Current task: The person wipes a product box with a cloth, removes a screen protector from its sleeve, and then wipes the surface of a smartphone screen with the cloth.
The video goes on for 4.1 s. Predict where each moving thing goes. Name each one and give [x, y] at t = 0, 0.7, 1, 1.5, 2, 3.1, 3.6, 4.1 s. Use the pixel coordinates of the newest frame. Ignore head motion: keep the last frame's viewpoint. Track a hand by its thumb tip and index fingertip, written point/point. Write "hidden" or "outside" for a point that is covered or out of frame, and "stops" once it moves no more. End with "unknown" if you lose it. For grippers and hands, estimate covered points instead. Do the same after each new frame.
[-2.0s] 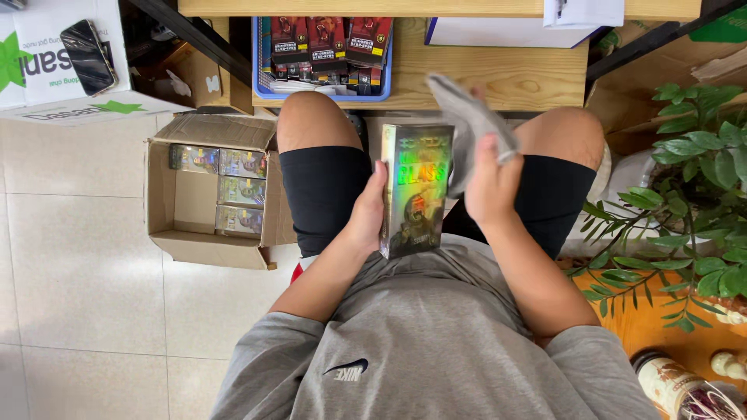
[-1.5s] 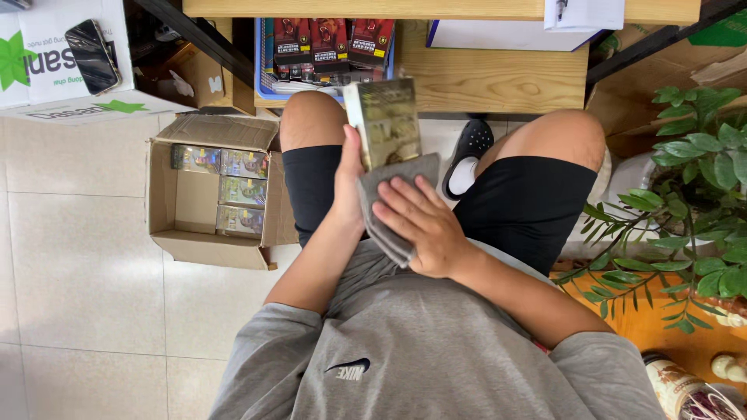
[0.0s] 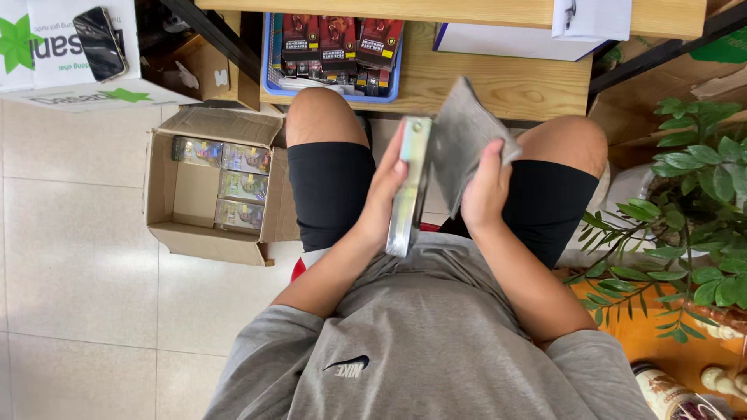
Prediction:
holographic screen protector box: [409, 187] [412, 194] [396, 161] [404, 192] [383, 149] [375, 162] [394, 184] [375, 165]
gray folded cloth: [467, 140] [417, 144] [430, 186] [408, 142] [372, 220] [451, 197] [408, 173] [413, 210]
left hand: [402, 156]/[399, 116] [399, 155]/[402, 127] [375, 136]/[374, 108] [387, 148]/[396, 125] [347, 127]/[400, 114] [346, 142]/[369, 136] [374, 148]/[398, 156] [346, 138]/[385, 151]
right hand: [494, 148]/[485, 131] [430, 175]/[416, 134] [433, 219]/[416, 178] [424, 174]/[407, 140] [376, 268]/[356, 226] [450, 213]/[448, 176] [419, 213]/[400, 175] [433, 227]/[410, 205]

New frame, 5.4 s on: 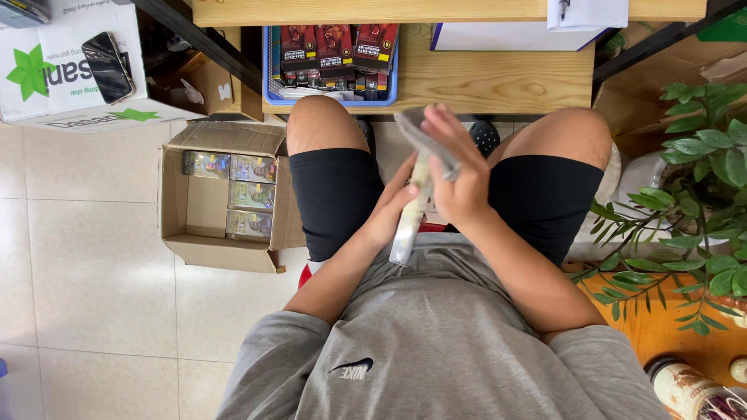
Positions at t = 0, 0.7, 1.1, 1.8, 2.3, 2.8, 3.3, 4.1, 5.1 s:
holographic screen protector box: [414, 201] [380, 147] [401, 189] [382, 150] [402, 197] [364, 151] [382, 158] [362, 173] [371, 154]
gray folded cloth: [425, 138] [388, 213] [409, 144] [389, 206] [416, 150] [472, 137] [471, 154] [458, 182] [434, 152]
left hand: [412, 178]/[415, 149] [336, 136]/[391, 117] [376, 145]/[413, 151] [340, 139]/[399, 127] [388, 156]/[415, 167] [317, 138]/[371, 117] [406, 203]/[336, 124] [316, 156]/[311, 109] [329, 139]/[378, 123]
right hand: [434, 151]/[425, 123] [383, 245]/[360, 219] [390, 180]/[382, 138] [388, 237]/[367, 211] [400, 184]/[393, 152] [491, 121]/[483, 120] [487, 170]/[468, 139] [490, 172]/[454, 148] [418, 198]/[412, 151]

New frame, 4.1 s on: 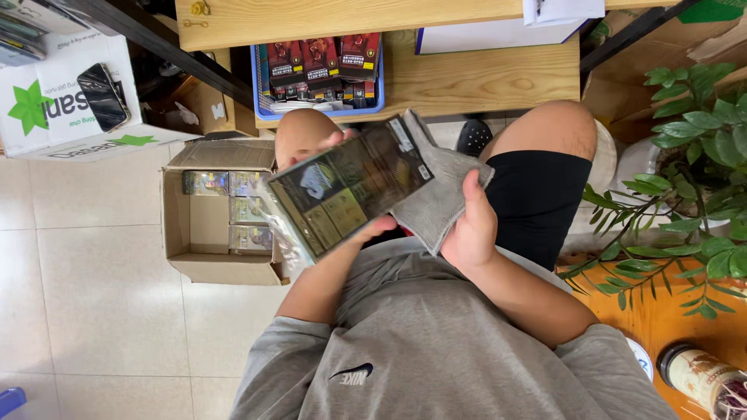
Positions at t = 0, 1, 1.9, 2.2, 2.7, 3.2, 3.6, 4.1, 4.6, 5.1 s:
holographic screen protector box: [348, 187] [356, 167] [364, 47] [394, 86] outside outside outside [353, 0] [400, 51] [395, 13]
gray folded cloth: [441, 189] [413, 162] [384, 105] outside [450, 17] [407, 46] [409, 40] [368, 34] outside outside
left hand: [299, 175]/[294, 128] [313, 156]/[362, 136] [324, 67]/[382, 31] [370, 62]/[400, 72] outside [316, 45]/outside outside outside/[336, 6] [383, 9]/[385, 7] outside
right hand: [471, 177]/[436, 156] [401, 209]/[392, 163] [382, 172]/[358, 112] [449, 8]/outside outside/[461, 13] [427, 16]/[402, 14] [440, 2]/[417, 14] [375, 82]/[356, 44] [418, 19]/outside outside

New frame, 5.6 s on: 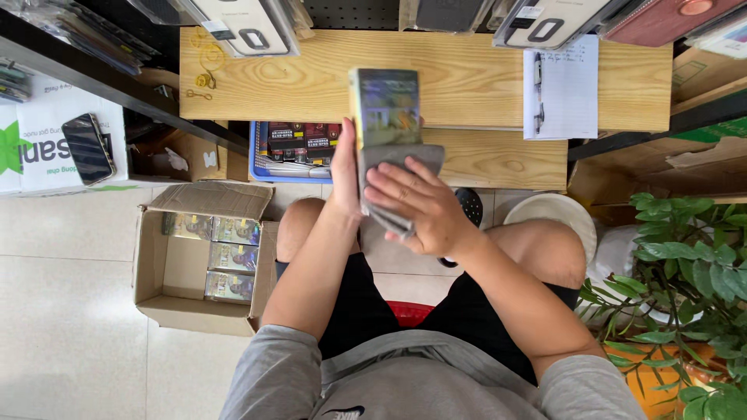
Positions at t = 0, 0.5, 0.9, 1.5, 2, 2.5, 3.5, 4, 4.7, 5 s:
holographic screen protector box: [388, 126] [411, 171] [378, 134] [427, 184] [386, 148] [387, 147] [413, 162] [417, 135] [413, 149] [414, 149]
gray folded cloth: [399, 181] [458, 122] [375, 212] [482, 125] [479, 122] [467, 91] stops
left hand: [342, 120]/[404, 110] [400, 136]/[425, 142] [353, 120]/[367, 102] [429, 168]/[430, 131] [357, 129]/[401, 113] [354, 131]/[402, 111] [397, 139]/[412, 124] [440, 167]/[386, 96] [424, 170]/[408, 110] [425, 165]/[413, 114]
right hand: [385, 238]/[363, 192] [450, 148]/[448, 108] [395, 266]/[359, 216] [490, 131]/[471, 114] [525, 96]/[494, 103] [476, 108]/[473, 111] [430, 145]/[423, 135] [424, 152]/[435, 138] [436, 150]/[434, 143] [435, 154]/[440, 130]

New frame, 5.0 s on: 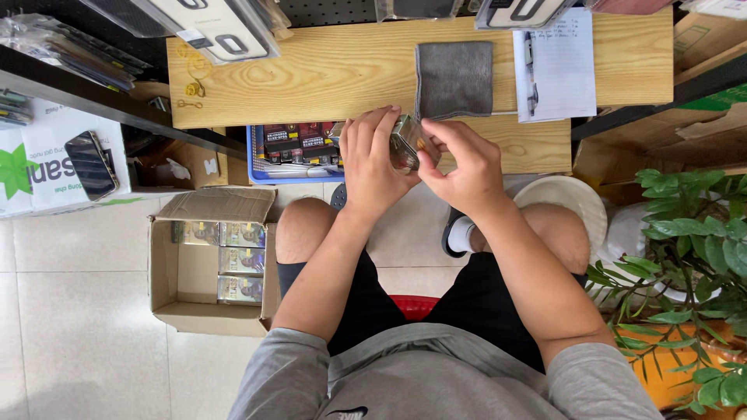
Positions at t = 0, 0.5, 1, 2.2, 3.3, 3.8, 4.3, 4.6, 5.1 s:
holographic screen protector box: [402, 144] [416, 149] [419, 149] [410, 148] [401, 152] [400, 137] [401, 134] [376, 133] [421, 104]
left hand: [416, 158]/[398, 107] [415, 171]/[408, 114] [425, 181]/[404, 116] [425, 167]/[384, 115] [418, 154]/[393, 136] [414, 157]/[393, 129] [417, 152]/[387, 106] [400, 139]/[427, 89] [453, 140]/[515, 123]
right hand: [423, 147]/[424, 122] [448, 147]/[441, 99] [440, 128]/[446, 107] [424, 154]/[448, 173] [407, 167]/[407, 155] [426, 141]/[426, 130] [415, 144]/[414, 132] [412, 137]/[415, 111] [441, 111]/[444, 94]

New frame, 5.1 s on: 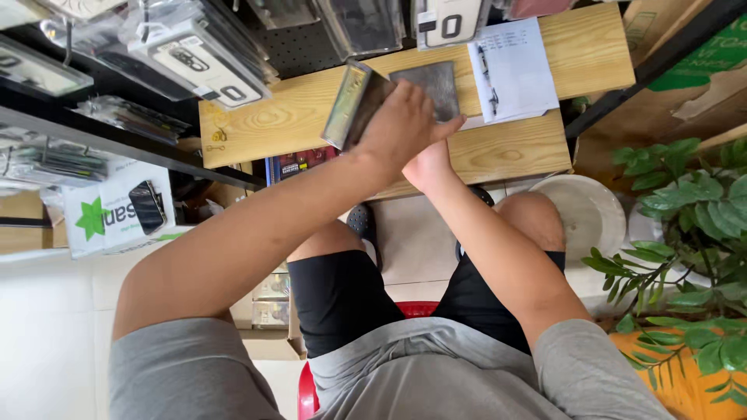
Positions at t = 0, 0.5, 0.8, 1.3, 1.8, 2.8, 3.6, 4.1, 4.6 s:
holographic screen protector box: [371, 111] [349, 95] [310, 98] [259, 138] [253, 117] [249, 129] stops
stack of screen protectors in white sleeves: hidden [418, 135] [404, 116] [422, 80] [407, 92] [394, 112] [318, 99] [323, 101] [351, 112]
left hand: [413, 140]/[465, 120] [392, 130]/[462, 91] [353, 145]/[408, 80] [291, 154]/[271, 121] [275, 110]/[253, 108] [395, 142]/[370, 90] [351, 106]/[293, 93] [351, 108]/[305, 99] [329, 111]/[341, 113]
right hand: [401, 119]/[403, 105] [414, 106]/[414, 96] [413, 104]/[400, 92] [444, 80]/[448, 71] [426, 84]/[434, 86] [391, 116]/[396, 96] [399, 122]/[397, 113] [370, 148]/[372, 118] [364, 140]/[364, 125]

